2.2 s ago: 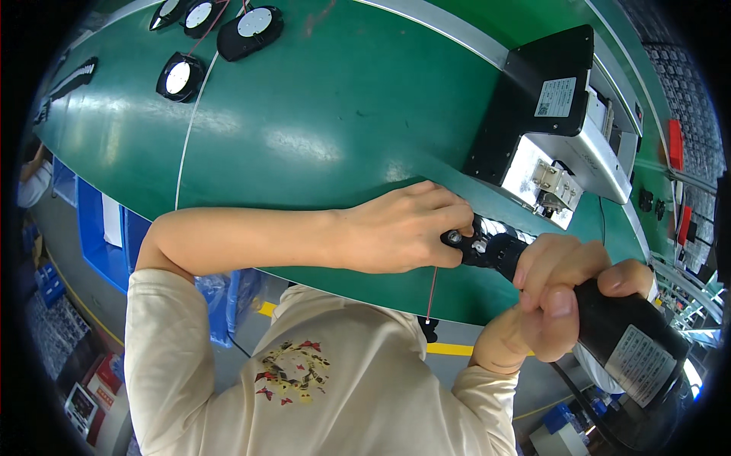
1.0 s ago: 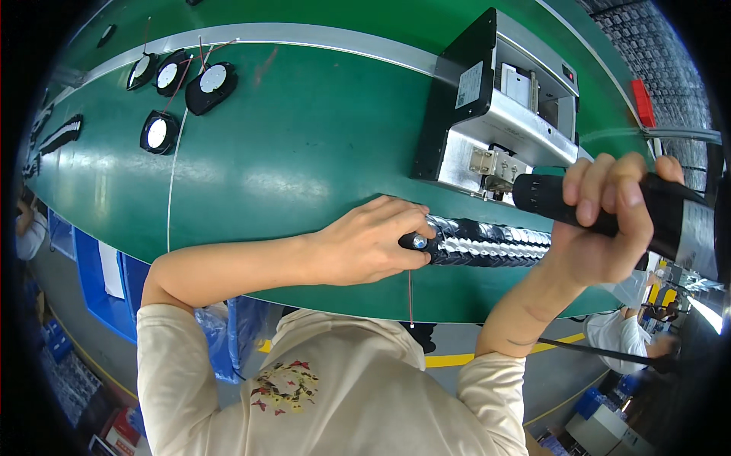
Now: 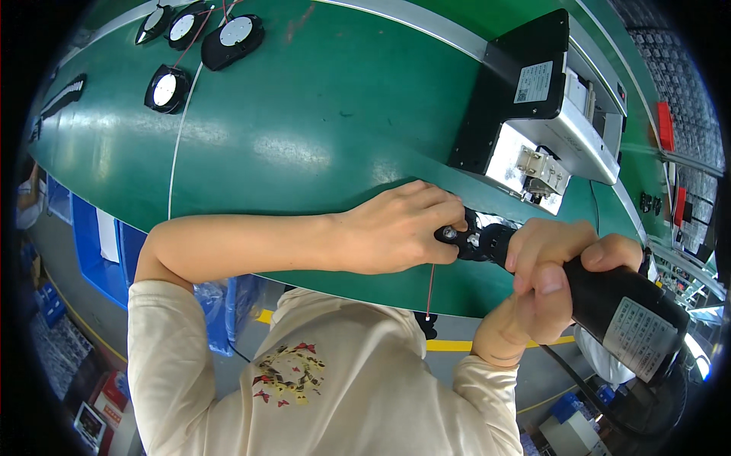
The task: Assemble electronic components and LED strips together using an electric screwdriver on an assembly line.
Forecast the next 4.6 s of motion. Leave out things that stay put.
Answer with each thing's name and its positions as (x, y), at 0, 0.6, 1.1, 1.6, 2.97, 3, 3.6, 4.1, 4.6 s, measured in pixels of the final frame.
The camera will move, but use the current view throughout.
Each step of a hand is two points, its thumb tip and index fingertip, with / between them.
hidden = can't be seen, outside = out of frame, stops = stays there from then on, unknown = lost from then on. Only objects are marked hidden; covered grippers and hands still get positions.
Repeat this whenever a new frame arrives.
black electric screwdriver: (594, 294) (659, 254) (600, 322) (560, 349) (634, 329) (632, 326) (634, 318) (632, 318) (646, 286)
black speaker module with red wire: (449, 229) (445, 225) (449, 227) (450, 230) outside outside outside hidden hidden
black speaker module with red wire: hidden hidden hidden hidden (383, 13) (383, 42) (444, 226) (462, 244) (472, 243)
left hand: (432, 258)/(442, 253) (433, 253)/(447, 249) (434, 256)/(442, 252) (431, 260)/(442, 254) outside (371, 8)/(359, 12) (410, 241)/(435, 237) (428, 256)/(453, 253) (444, 258)/(449, 253)
right hand: (546, 267)/(595, 250) (664, 235)/(697, 205) (584, 319)/(633, 290) (507, 322)/(563, 316) (624, 320)/(661, 291) (623, 317)/(660, 287) (624, 309)/(667, 271) (621, 312)/(650, 281) (658, 287)/(696, 232)

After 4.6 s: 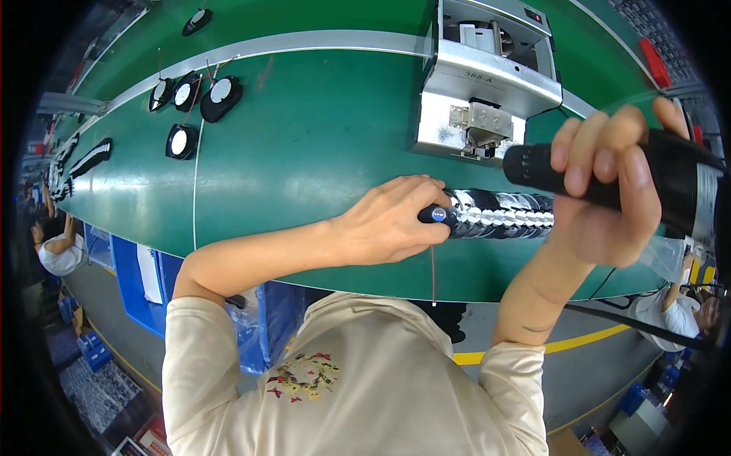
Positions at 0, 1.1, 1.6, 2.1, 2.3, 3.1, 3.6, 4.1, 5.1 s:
black electric screwdriver: (623, 179) (596, 209) (566, 212) (633, 195) (626, 138) (558, 239) (528, 269) (612, 305) (651, 259)
black speaker module with red wire: (435, 211) (441, 212) (441, 211) (442, 210) (439, 211) (447, 214) (450, 218) (428, 209) outside
black speaker module with red wire: (196, 22) (196, 22) (196, 22) (196, 22) (196, 22) hidden hidden hidden outside
left hand: (432, 241)/(434, 235) (433, 242)/(438, 237) (430, 242)/(436, 238) (431, 239)/(443, 233) (428, 240)/(442, 234) (430, 241)/(438, 237) (428, 252)/(440, 243) (416, 238)/(441, 228) outside
right hand: (639, 173)/(650, 80) (571, 217)/(605, 137) (498, 201)/(544, 167) (615, 194)/(657, 115) (596, 114)/(615, 42) (539, 239)/(586, 190) (497, 272)/(538, 248) (624, 345)/(703, 251) (627, 252)/(675, 199)

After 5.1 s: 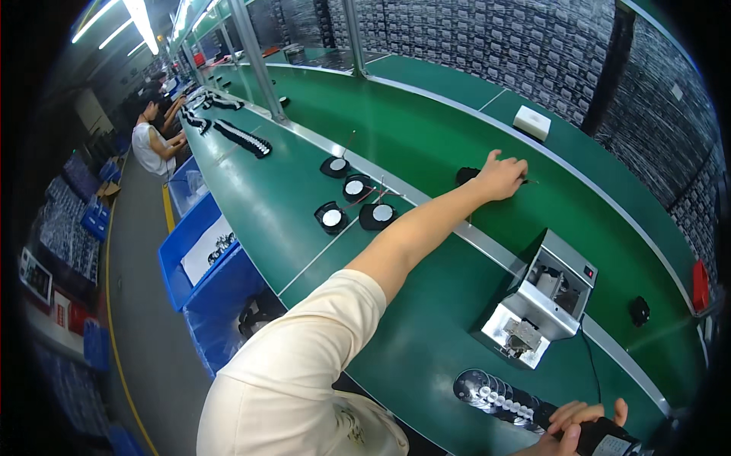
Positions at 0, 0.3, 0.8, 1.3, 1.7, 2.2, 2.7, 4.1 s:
black electric screwdriver: (594, 435) (596, 440) (586, 433) (587, 432) (583, 434) (605, 347) (568, 382) (586, 340)
black speaker module with red wire: (513, 176) (482, 231) (445, 311) (477, 381) (480, 381) (478, 374) (477, 370) (476, 377)
left hand: (516, 185)/(519, 173) (497, 217)/(500, 215) (424, 325)/(439, 307) (450, 395)/(470, 395) (452, 398)/(471, 397) stops
right hand: (575, 425)/(629, 400) (577, 432)/(628, 400) (575, 427)/(628, 387) (570, 422)/(625, 378) (565, 435)/(620, 383) (582, 326)/(613, 293) (550, 380)/(589, 345) (570, 328)/(595, 293)

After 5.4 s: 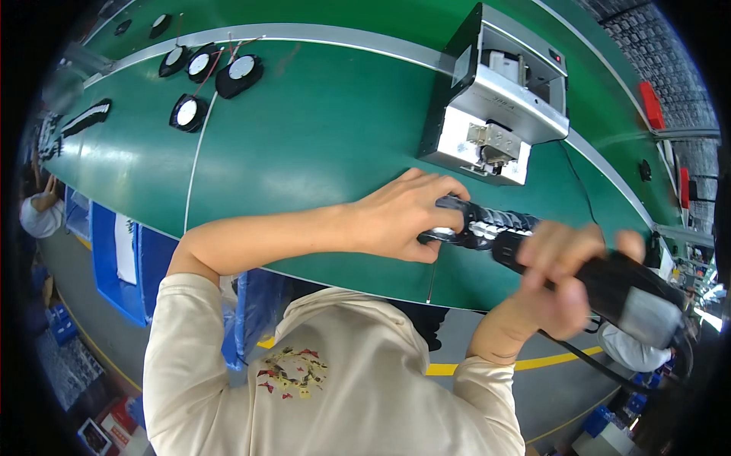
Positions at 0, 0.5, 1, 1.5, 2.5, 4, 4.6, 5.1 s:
black electric screwdriver: (594, 282) (612, 304) (613, 303) (619, 301) (617, 304) (580, 231) (576, 237) (602, 150)
black speaker module with red wire: (445, 220) (451, 16) stops
black speaker module with red wire: (239, 75) (228, 72) (294, 103) (344, 153) (455, 222) stops
left hand: (430, 244)/(452, 229) (267, 71)/(267, 42) (290, 107)/(293, 80) (339, 174)/(345, 157) (440, 244)/(462, 244) (434, 251)/(444, 250) stops
right hand: (572, 285)/(638, 217) (598, 311)/(658, 255) (598, 306)/(652, 254) (604, 304)/(661, 255) (583, 329)/(657, 261) (551, 224)/(598, 190) (534, 233)/(585, 196) (581, 141)/(600, 87)

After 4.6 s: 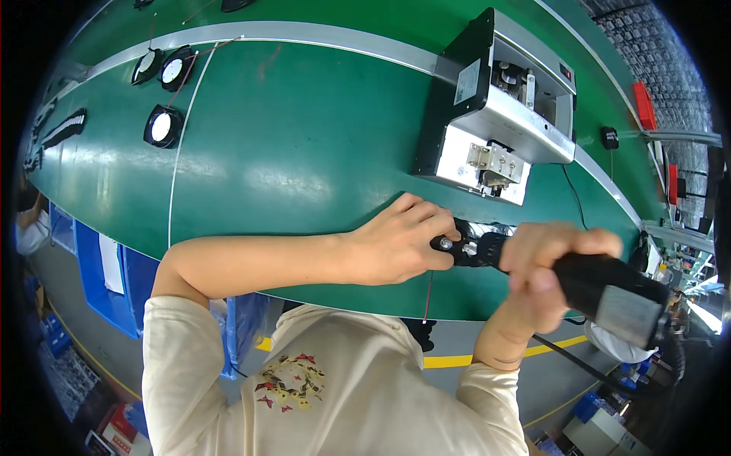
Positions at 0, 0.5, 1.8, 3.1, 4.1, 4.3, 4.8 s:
black electric screwdriver: (577, 280) (614, 195) (596, 342) (612, 328) (614, 322) (631, 261) (610, 240)
black speaker module with red wire: (445, 239) (444, 238) (421, 246) (381, 10) stops
black speaker module with red wire: (236, 3) (236, 3) (236, 3) (366, 185) (455, 240) (444, 238) (434, 236)
left hand: (427, 267)/(440, 264) (424, 264)/(442, 263) (403, 267)/(436, 252) (347, 187)/(354, 175) (437, 266)/(445, 262) (429, 263)/(434, 259) (425, 263)/(429, 258)
right hand: (537, 275)/(590, 237) (593, 182)/(622, 128) (594, 360)/(652, 328) (586, 321)/(641, 288) (599, 332)/(645, 286) (625, 245)/(669, 191) (589, 229)/(629, 173)

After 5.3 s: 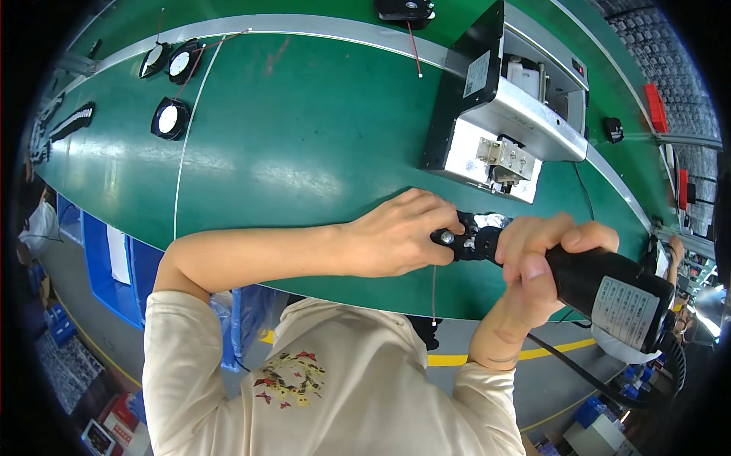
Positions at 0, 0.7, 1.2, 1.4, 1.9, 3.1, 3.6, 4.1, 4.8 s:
black electric screwdriver: (577, 277) (629, 204) (570, 299) (550, 328) (600, 340) (625, 288) (610, 246) (633, 287) (631, 302)
black speaker module with red wire: (447, 233) (447, 231) (447, 234) (446, 236) (442, 246) (486, 12) stops
black speaker module with red wire: hidden hidden hidden hidden hidden outside (446, 243) (473, 272) (483, 263)
left hand: (431, 263)/(439, 260) (430, 262)/(440, 258) (431, 264)/(442, 260) (427, 265)/(439, 262) (426, 264)/(444, 259) outside (297, 213)/(373, 154) (392, 239)/(410, 232) (433, 260)/(456, 256)
right hand: (526, 253)/(575, 232) (603, 177)/(636, 123) (534, 287)/(587, 258) (501, 307)/(556, 299) (599, 356)/(669, 306) (598, 265)/(632, 241) (577, 237)/(609, 206) (610, 268)/(642, 228) (603, 287)/(645, 241)

